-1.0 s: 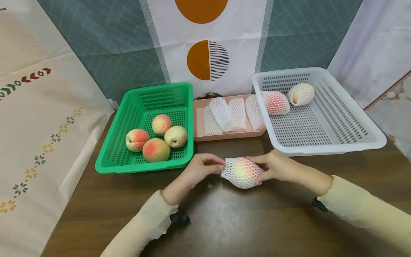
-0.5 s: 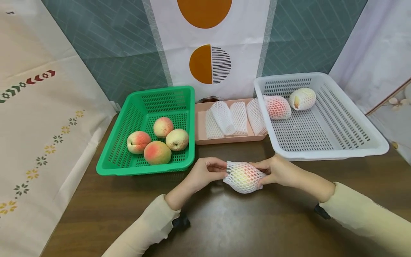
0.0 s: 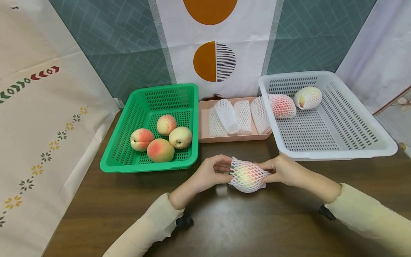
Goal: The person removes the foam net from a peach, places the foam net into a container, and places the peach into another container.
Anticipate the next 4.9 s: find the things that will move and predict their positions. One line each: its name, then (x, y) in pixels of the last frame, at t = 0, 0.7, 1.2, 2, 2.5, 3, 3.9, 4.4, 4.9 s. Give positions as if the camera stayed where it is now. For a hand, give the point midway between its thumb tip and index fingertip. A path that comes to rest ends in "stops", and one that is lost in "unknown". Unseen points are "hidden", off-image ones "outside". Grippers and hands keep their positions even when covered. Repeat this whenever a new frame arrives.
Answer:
pale yellow peach with pink blush: (247, 176) (246, 176) (244, 176) (241, 175) (237, 173) (231, 172) (224, 175) (214, 170) (197, 153)
white foam net: (248, 176) (248, 176) (248, 176) (247, 177) (245, 177) (248, 175) (255, 173) (250, 164) (244, 147)
left hand: (231, 171) (235, 174) (239, 177) (240, 177) (235, 174) (231, 171) (225, 174) (214, 168) (196, 151)
right hand: (255, 176) (258, 179) (258, 178) (256, 178) (255, 179) (259, 177) (265, 170) (263, 162) (261, 148)

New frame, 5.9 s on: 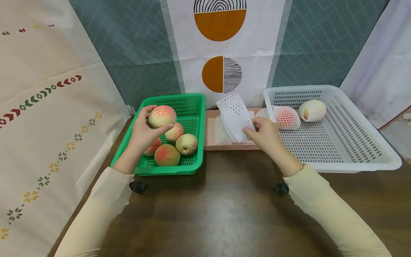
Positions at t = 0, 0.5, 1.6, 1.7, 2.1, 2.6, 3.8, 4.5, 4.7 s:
pale yellow peach with pink blush: (162, 118) (161, 121) (152, 123) (153, 123) (153, 123) (155, 124) (160, 129) stops
white foam net: (235, 117) (229, 118) (214, 124) (213, 126) stops
left hand: (162, 116) (160, 119) (148, 119) (149, 118) (148, 118) (148, 119) (152, 122) (154, 108) (164, 103)
right hand: (246, 129) (237, 130) (215, 130) (216, 129) (217, 129) (219, 133) (234, 128) (254, 117) (260, 110)

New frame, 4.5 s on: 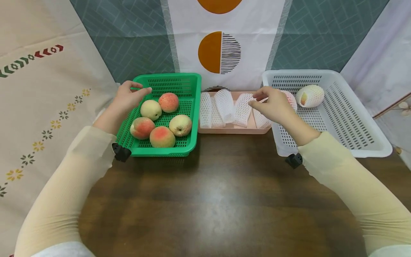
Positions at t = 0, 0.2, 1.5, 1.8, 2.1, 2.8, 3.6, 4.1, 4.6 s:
white foam net: (291, 102) (291, 102) (291, 102) (291, 102) (291, 102) (284, 101) stops
left hand: (145, 86) (155, 81) (254, 110) (263, 119) (271, 127) (275, 131) stops
right hand: (251, 99) (258, 92) (287, 71) (282, 79) (281, 86) (281, 91) (281, 99) stops

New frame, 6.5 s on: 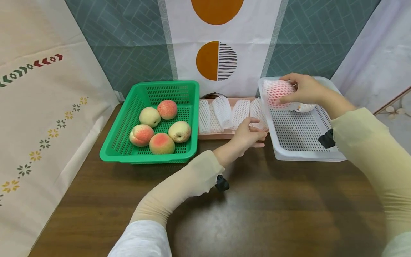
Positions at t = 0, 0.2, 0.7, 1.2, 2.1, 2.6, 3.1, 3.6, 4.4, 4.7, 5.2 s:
red peach: (281, 94) (278, 96) (270, 106) (264, 123) (252, 144) (242, 154) stops
white foam net: (279, 94) (277, 96) (268, 106) (262, 123) (250, 144) (241, 155) (238, 159) (240, 159) stops
left hand: (262, 127) (255, 122) (246, 108) (249, 117) (238, 140) (229, 151) (227, 155) (226, 155) (225, 150) (227, 150) (224, 152)
right hand: (277, 89) (274, 93) (267, 104) (260, 120) (248, 142) (239, 153) (237, 158) (239, 157) (242, 155) (243, 155) (248, 157)

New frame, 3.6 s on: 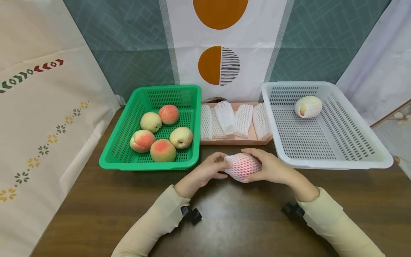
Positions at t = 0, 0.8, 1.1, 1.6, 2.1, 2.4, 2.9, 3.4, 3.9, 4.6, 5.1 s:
right hand: (242, 165) (246, 163) (246, 163) (251, 165) (250, 165) (249, 165) (250, 167) (252, 169) (252, 172) (253, 177) (255, 179)

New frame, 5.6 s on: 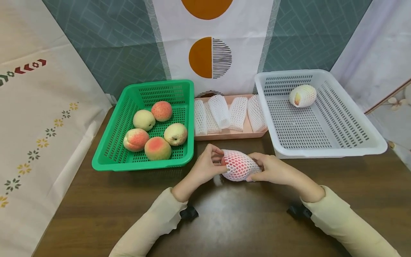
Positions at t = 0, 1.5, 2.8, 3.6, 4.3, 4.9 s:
red peach: (236, 166) (232, 166) (229, 163) (221, 164) (205, 156) (173, 131)
white foam net: (240, 166) (241, 169) (249, 170) (252, 169) (249, 153) (235, 122)
left hand: (223, 160) (228, 165) (229, 162) (219, 159) (203, 151) (168, 125)
right hand: (244, 170) (244, 173) (256, 177) (260, 173) (260, 156) (249, 127)

